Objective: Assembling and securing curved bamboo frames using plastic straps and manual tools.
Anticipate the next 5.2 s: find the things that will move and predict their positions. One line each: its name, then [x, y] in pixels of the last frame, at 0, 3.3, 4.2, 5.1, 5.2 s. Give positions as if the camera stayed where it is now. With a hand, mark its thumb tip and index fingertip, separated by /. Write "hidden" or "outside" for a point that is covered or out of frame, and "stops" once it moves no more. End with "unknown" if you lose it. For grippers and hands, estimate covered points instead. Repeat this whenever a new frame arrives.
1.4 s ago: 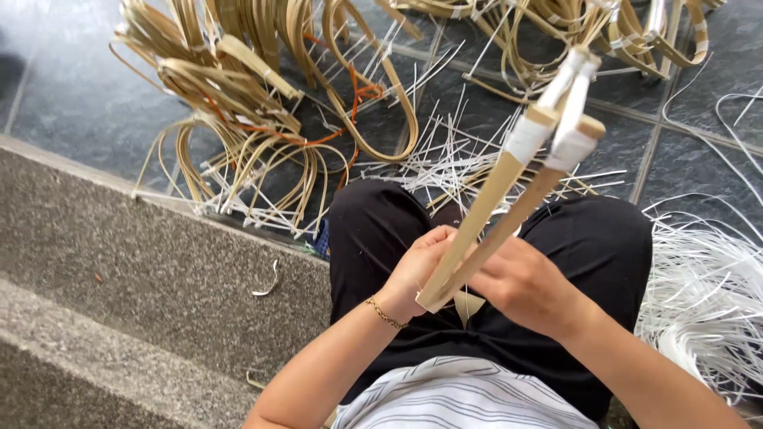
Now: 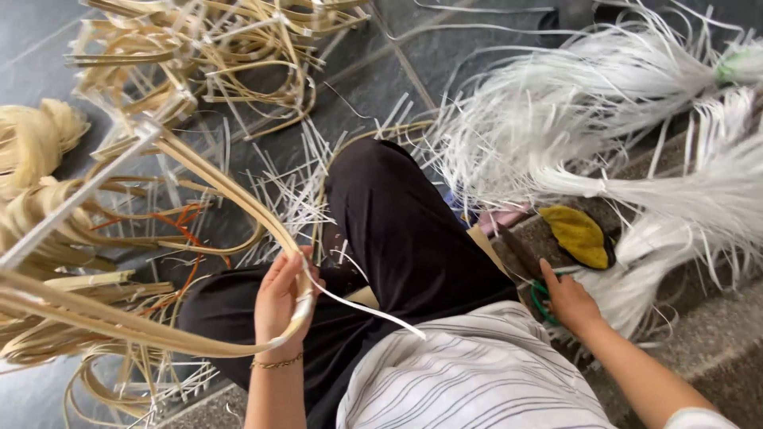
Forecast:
green-handled scissors: [533, 280] [462, 242] [472, 242] hidden hidden
bunch of curved bamboo frames: hidden [304, 228] [302, 245] [298, 256] [332, 248]
left hand: [295, 255]/[307, 249] [310, 257]/[312, 234] [314, 280]/[311, 214] [237, 273]/[314, 191] [276, 238]/[332, 205]
right hand: [549, 304]/[548, 262] [484, 277]/[456, 275] [476, 263]/[449, 247] [415, 271]/[394, 225] [364, 297]/[355, 266]

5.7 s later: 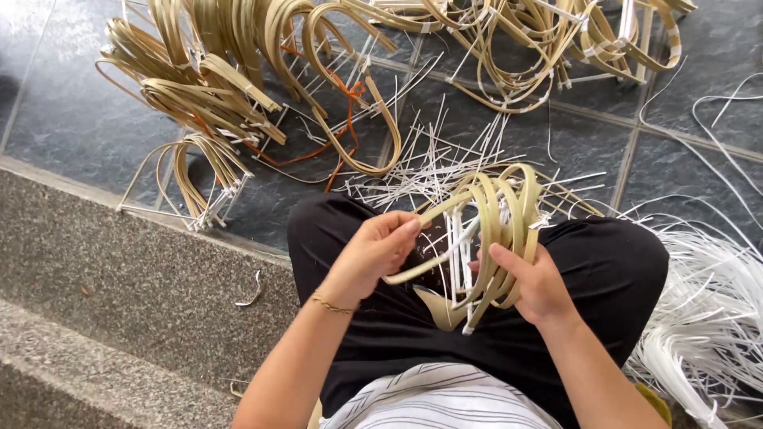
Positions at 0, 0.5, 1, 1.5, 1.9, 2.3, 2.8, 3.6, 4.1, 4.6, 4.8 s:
bunch of curved bamboo frames: [498, 238] [512, 244] [505, 224] [455, 226] [477, 213] [481, 235] [462, 241] [448, 238] [444, 235] [445, 235] [324, 217]
single U-shaped bamboo frame: [432, 238] [429, 242] [195, 306] [252, 327] stops
left hand: [416, 225]/[428, 230] [383, 271]/[392, 281] [216, 306]/[215, 303] [453, 277]/[464, 262] [461, 295]/[472, 282] [443, 250]/[457, 243] [467, 257]/[479, 233] [465, 266]/[478, 252] [464, 262]/[475, 251] [391, 306]/[421, 291] [265, 285]/[272, 249]
right hand: [495, 250]/[484, 235] [521, 266]/[510, 248] [501, 244]/[496, 224] [458, 296]/[454, 282] [463, 297]/[458, 277] [503, 271]/[503, 243] [496, 265]/[481, 240] [500, 279]/[492, 251] [480, 284]/[484, 250] [683, 177]/[672, 176] outside/[737, 168]

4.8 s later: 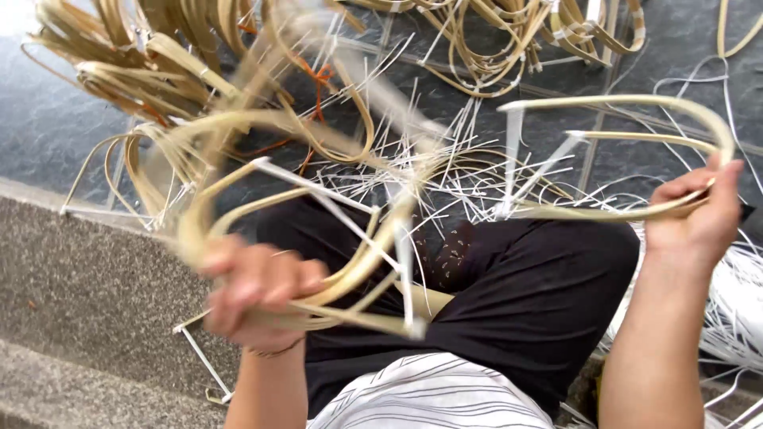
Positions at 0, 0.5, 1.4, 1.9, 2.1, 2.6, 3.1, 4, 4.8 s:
bunch of curved bamboo frames: [304, 220] [454, 195] [248, 188] [182, 331] [214, 337] [236, 307] stops
matched U-shaped bamboo frames: hidden [521, 134] [499, 178] [492, 157] [477, 147] [208, 281] [183, 320] [455, 175] [468, 222]
left hand: [239, 299]/[247, 260] [490, 215]/[510, 175] [275, 326]/[310, 326] [257, 263]/[265, 270] [276, 268]/[280, 279] [300, 347]/[285, 321] [270, 304]/[248, 299] [471, 267]/[461, 234] [394, 223]/[382, 210]
right hand: [727, 169]/[700, 163] [509, 217]/[506, 194] [567, 258]/[558, 247] [562, 232]/[560, 228] [553, 229]/[550, 227] [344, 321]/[306, 326] [370, 256]/[354, 228] [499, 245]/[494, 218] [529, 244]/[527, 217]

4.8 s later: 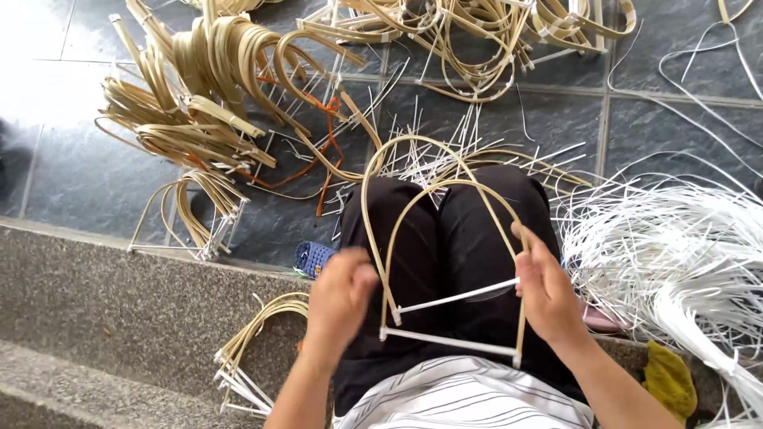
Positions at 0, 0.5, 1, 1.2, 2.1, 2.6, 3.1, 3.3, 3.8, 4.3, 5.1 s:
matched U-shaped bamboo frames: [447, 250] [451, 245] [442, 222] [446, 232] [446, 236] [445, 236] [443, 236] [442, 235] [447, 239] [457, 219] [449, 250]
left hand: [373, 263]/[362, 253] [360, 219]/[345, 189] [378, 242]/[369, 219] [389, 249]/[373, 224] [390, 258]/[374, 235] [388, 257]/[372, 235] [382, 256]/[368, 233] [381, 255]/[366, 232] [377, 261]/[376, 240] [375, 263]/[379, 245] [408, 271]/[394, 235]
right hand: [514, 263]/[513, 234] [549, 308]/[557, 287] [503, 240]/[508, 201] [506, 245]/[511, 211] [506, 253]/[508, 218] [506, 255]/[510, 221] [505, 262]/[505, 225] [510, 265]/[499, 246] [518, 271]/[508, 249] [526, 269]/[520, 244] [495, 266]/[509, 234]

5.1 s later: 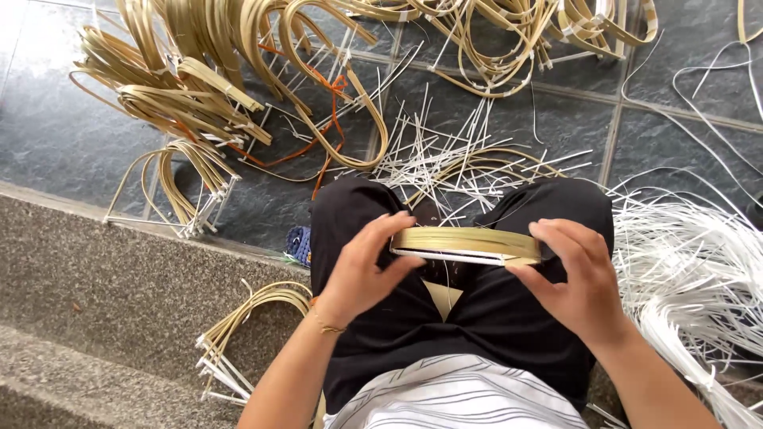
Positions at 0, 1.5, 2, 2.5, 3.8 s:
matched U-shaped bamboo frames: [465, 244] [401, 252] [418, 267] [478, 243] [467, 247]
white plastic strap: hidden hidden [611, 272] [464, 219] [506, 323]
left hand: [421, 262]/[410, 224] [343, 258]/[335, 233] [364, 276]/[361, 246] [460, 256]/[460, 230] [453, 260]/[449, 238]
right hand: [509, 265]/[529, 234] [629, 313]/[630, 313] [614, 267]/[613, 269] [503, 222]/[492, 220] [468, 271]/[474, 281]

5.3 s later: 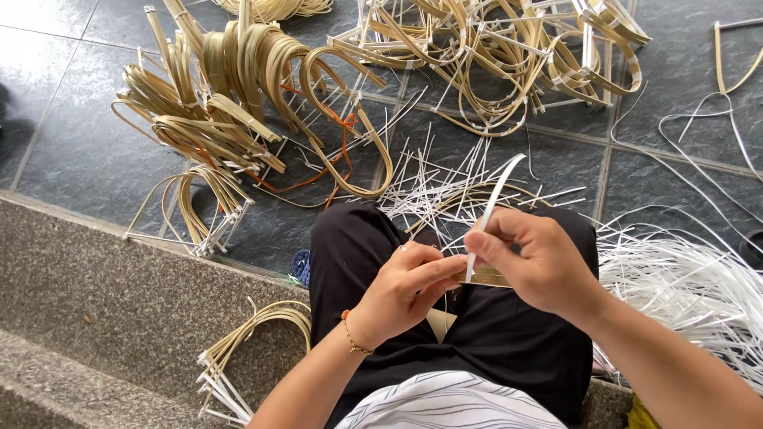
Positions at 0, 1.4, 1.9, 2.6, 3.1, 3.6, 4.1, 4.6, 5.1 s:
matched U-shaped bamboo frames: [479, 275] [469, 294] [466, 285] [471, 289] [465, 283] [472, 291] [465, 285] [471, 290] [463, 285]
white plastic strap: [489, 214] [532, 257] [537, 220] [477, 278] [463, 295] [493, 293] [461, 294] [539, 261] [484, 237]
left hand: [453, 286]/[465, 261] [457, 315]/[467, 284] [453, 297]/[460, 277] [455, 308]/[468, 280] [455, 296]/[460, 276] [461, 314]/[470, 282] [459, 301]/[461, 277] [464, 318]/[467, 283] [458, 302]/[464, 278]
right hand: [474, 234]/[471, 246] [455, 249]/[463, 270] [508, 267]/[506, 269] [474, 237]/[471, 252] [474, 311]/[469, 310] [470, 258]/[470, 265] [482, 300]/[483, 299] [470, 258]/[470, 268] [499, 283]/[502, 282]

